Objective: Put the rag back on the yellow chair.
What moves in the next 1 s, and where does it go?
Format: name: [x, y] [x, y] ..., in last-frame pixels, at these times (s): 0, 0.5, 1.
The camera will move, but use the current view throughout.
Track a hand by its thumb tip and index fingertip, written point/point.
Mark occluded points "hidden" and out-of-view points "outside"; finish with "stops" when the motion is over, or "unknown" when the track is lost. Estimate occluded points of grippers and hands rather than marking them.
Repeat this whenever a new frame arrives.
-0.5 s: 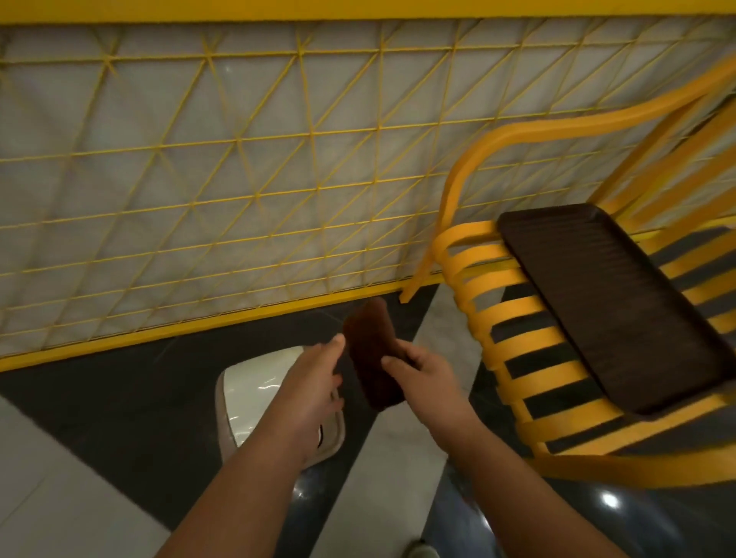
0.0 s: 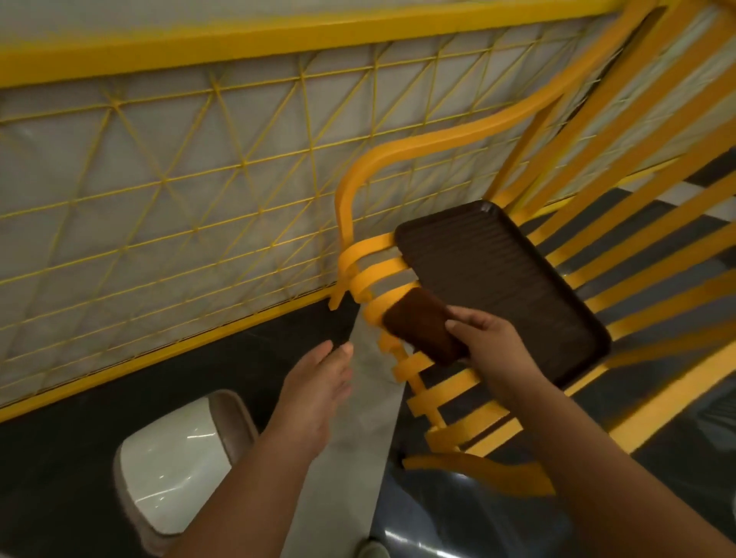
dark brown rag: [423, 324] [471, 317] [473, 317]
left hand: [354, 350]/[334, 343] [467, 331]/[467, 295] [461, 361]/[453, 330]
right hand: [448, 324]/[438, 311] [495, 311]/[500, 300] [481, 356]/[473, 333]

